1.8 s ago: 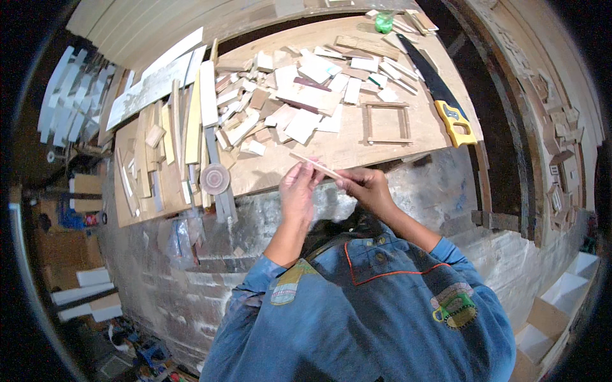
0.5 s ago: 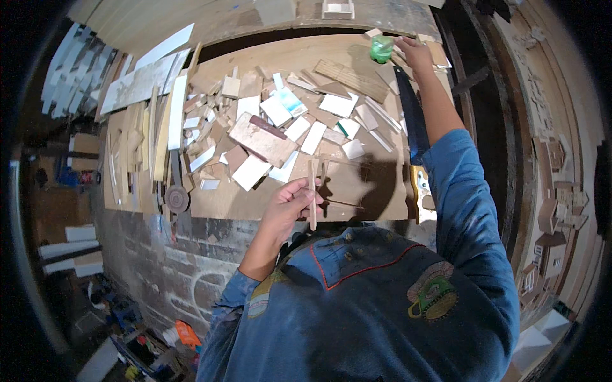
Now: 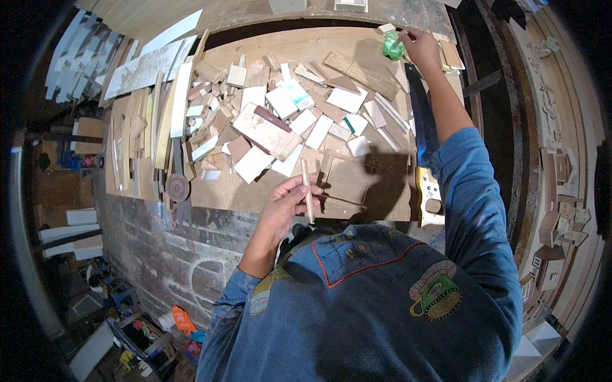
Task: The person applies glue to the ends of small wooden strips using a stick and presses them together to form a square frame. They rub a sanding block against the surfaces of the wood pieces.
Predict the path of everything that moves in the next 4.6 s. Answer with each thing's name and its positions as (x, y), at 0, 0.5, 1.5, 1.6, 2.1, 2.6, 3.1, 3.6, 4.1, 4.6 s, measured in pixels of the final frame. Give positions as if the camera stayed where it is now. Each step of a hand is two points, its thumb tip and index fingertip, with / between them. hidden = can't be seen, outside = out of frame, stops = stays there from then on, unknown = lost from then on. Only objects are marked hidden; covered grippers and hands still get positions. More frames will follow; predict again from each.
thin wooden strip: (308, 191) (314, 192) (321, 226) (317, 227) (300, 195) (296, 195) (289, 186) (294, 171) (302, 178) (283, 170)
glue applicator stick: (401, 36) (420, 54) (354, 211) (344, 213) (328, 268) (330, 252) (338, 234) (348, 222) (335, 221) (331, 212)
left hand: (305, 185)/(314, 178) (309, 186)/(319, 170) (310, 211)/(335, 198) (308, 212)/(331, 199) (286, 192)/(300, 178) (282, 187)/(293, 172) (276, 183)/(280, 164) (284, 170)/(286, 154) (301, 181)/(297, 166) (274, 166)/(275, 153)
right hand: (401, 34)/(405, 32) (447, 56)/(440, 53) (398, 199)/(395, 191) (392, 201)/(387, 199) (384, 239)/(375, 231) (378, 225)/(367, 221) (382, 215)/(374, 213) (389, 217)/(385, 211) (359, 227)/(361, 220) (354, 221)/(350, 214)

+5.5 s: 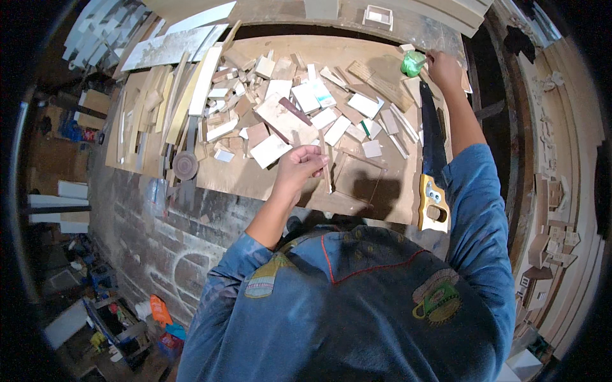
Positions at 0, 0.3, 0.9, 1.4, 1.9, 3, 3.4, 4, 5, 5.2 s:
thin wooden strip: (325, 164) (337, 169) stops
thin wooden strip: (403, 123) (403, 123) (403, 123) (403, 123) (403, 123) (403, 123) (403, 123) (403, 123) (403, 125) (410, 134)
left hand: (325, 158)/(323, 154) (337, 167)/(333, 163) (335, 163)/(330, 160) (336, 166)/(330, 161) (338, 166)/(330, 162) (335, 161)/(332, 160) (335, 162)/(332, 161) (289, 155)/(293, 160) (277, 152)/(283, 160) (314, 147)/(318, 152)
right hand: (429, 57)/(429, 55) (423, 52)/(426, 39) (466, 106)/(471, 95) (477, 134)/(482, 123) (475, 137)/(479, 127) (464, 146)/(468, 136) (454, 150)/(458, 141) (404, 126)/(406, 119) (416, 148)/(418, 150) (426, 147)/(421, 147)

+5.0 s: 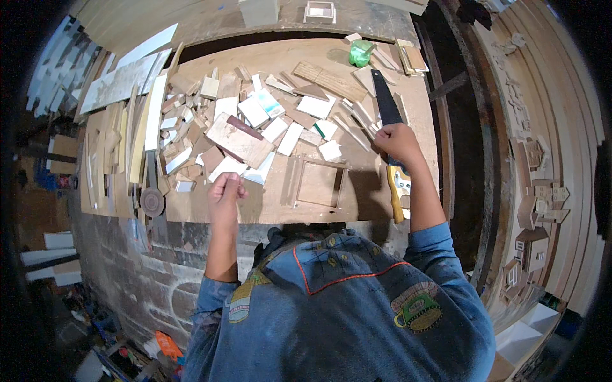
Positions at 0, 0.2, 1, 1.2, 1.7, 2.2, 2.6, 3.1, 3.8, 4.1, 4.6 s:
thin wooden strip: (361, 118) (369, 126) (267, 131) (261, 139) (200, 199) (223, 223) (232, 230) (231, 223) (228, 222) (230, 227) (233, 220)
wooden sanding block: (239, 139) (239, 139) (239, 139) (239, 139) (232, 140) (219, 140) (231, 218) (234, 206) (233, 205) (230, 215) (234, 208)
left hand: (233, 173)/(240, 181) (268, 162)/(274, 166) (258, 126)/(264, 120) (250, 135)/(258, 125) (190, 198)/(205, 196) (221, 234)/(230, 223) (230, 228)/(235, 236) (226, 228)/(230, 236) (222, 225)/(229, 231) (228, 228)/(232, 232) (230, 229)/(232, 226)
right hand: (378, 140)/(380, 141) (387, 137)/(383, 138) (362, 137)/(363, 139) (362, 97)/(365, 104) (251, 154)/(247, 131) (237, 175)/(231, 135) (248, 242)/(231, 217) (242, 234)/(232, 207) (242, 229)/(233, 201) (245, 237)/(229, 211) (244, 235)/(234, 208)

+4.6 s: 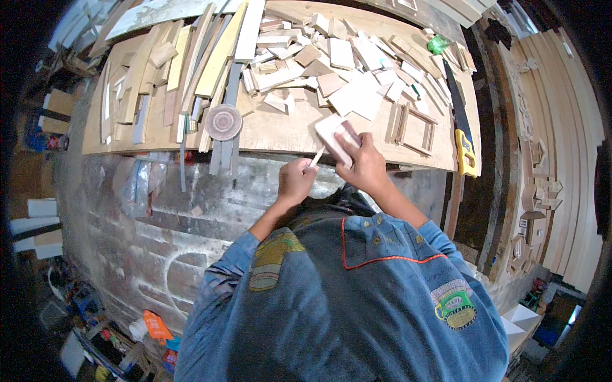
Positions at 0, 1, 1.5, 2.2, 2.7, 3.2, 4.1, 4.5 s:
thin wooden strip: (315, 160) (312, 168) (307, 170) (308, 166) (309, 169) (308, 174) (312, 173) (314, 165)
wooden sanding block: (339, 139) (329, 148) (330, 150) (337, 144) (334, 152) (332, 152) (329, 155) (344, 144)
left hand: (315, 167)/(312, 167) (314, 166)/(317, 173) (306, 166)/(311, 173) (305, 164)/(309, 171) (306, 162)/(310, 169) (303, 168)/(303, 178) stops
right hand: (341, 170)/(337, 140) (338, 174)/(332, 143) (338, 177)/(330, 145) (343, 174)/(340, 142) (342, 186)/(337, 149) (338, 183)/(336, 148) (337, 182)/(336, 147) (350, 180)/(346, 144)

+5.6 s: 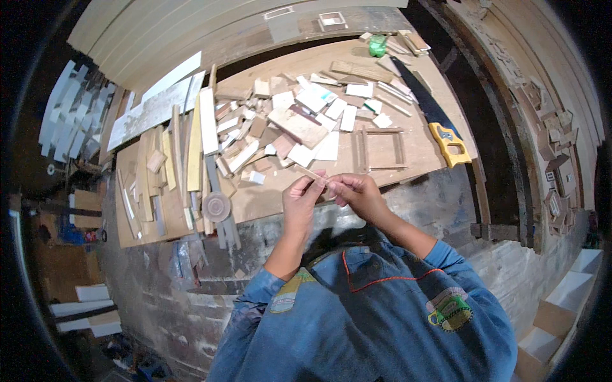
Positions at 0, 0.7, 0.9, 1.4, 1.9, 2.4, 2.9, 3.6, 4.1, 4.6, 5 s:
glue applicator stick: (385, 39) (381, 41) (379, 41) (409, 38) (416, 85) (420, 78) (420, 85) (431, 117) (430, 119) (431, 124) (389, 32)
thin wooden strip: (316, 177) (371, 123) (378, 122) (380, 122) (409, 120) (415, 114) (406, 119) (385, 109) (390, 113) (389, 116) (381, 129)
left hand: (318, 179)/(320, 173) (367, 121)/(365, 115) (371, 118)/(367, 112) (375, 118)/(369, 110) (399, 111)/(395, 99) (406, 105)/(404, 93) (401, 113)/(390, 101) (377, 109)/(372, 100) (378, 110)/(375, 103) (380, 112)/(374, 106) (376, 126)/(367, 123)
right hand: (332, 184)/(326, 186) (380, 41)/(382, 37) (377, 38)/(377, 38) (426, 42)/(418, 40) (434, 88)/(427, 83) (440, 86)/(437, 80) (439, 83)/(434, 79) (445, 111)/(442, 107) (449, 122)/(448, 116) (447, 115)/(442, 110) (401, 29)/(397, 26)

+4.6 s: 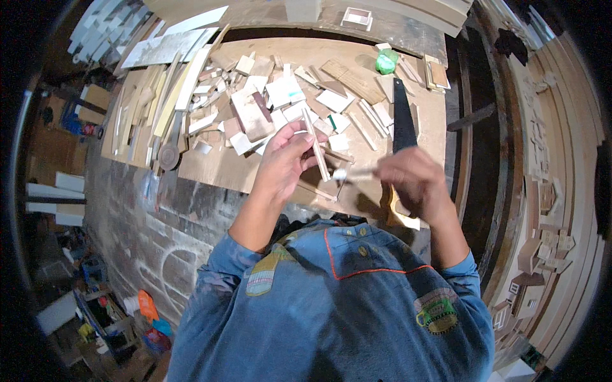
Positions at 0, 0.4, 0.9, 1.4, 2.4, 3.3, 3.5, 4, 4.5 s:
glue applicator stick: (359, 174) (400, 50) (395, 57) stops
thin wooden strip: (316, 144) (318, 153) (333, 178) (338, 179) stops
left hand: (309, 136)/(311, 126) (315, 147)/(312, 138) (334, 177)/(330, 170) (341, 180)/(337, 175) (341, 181)/(337, 176) (342, 178)/(337, 173) (342, 178)/(337, 172) (333, 173)/(332, 170) (261, 162)/(263, 158)
right hand: (391, 172)/(384, 164) (416, 52)/(414, 47) (398, 61)/(397, 47) (442, 105)/(446, 94) (444, 126)/(448, 116) (431, 133)/(432, 123) (428, 135)/(430, 126) (410, 144)/(411, 134) (369, 147)/(376, 143)

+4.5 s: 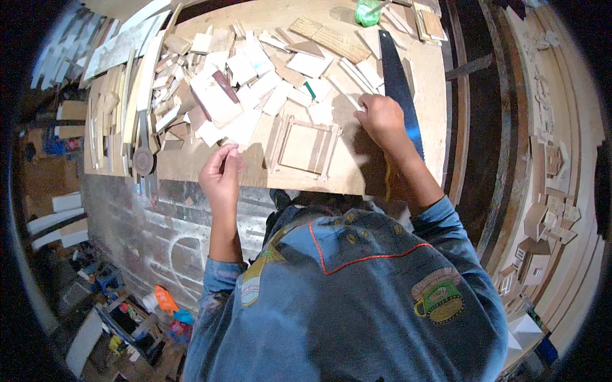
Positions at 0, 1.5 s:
thin wooden strip: (347, 95) (301, 204)
left hand: (234, 152)/(236, 146) (307, 208)/(309, 202)
right hand: (358, 113)/(366, 107) (315, 194)/(309, 197)

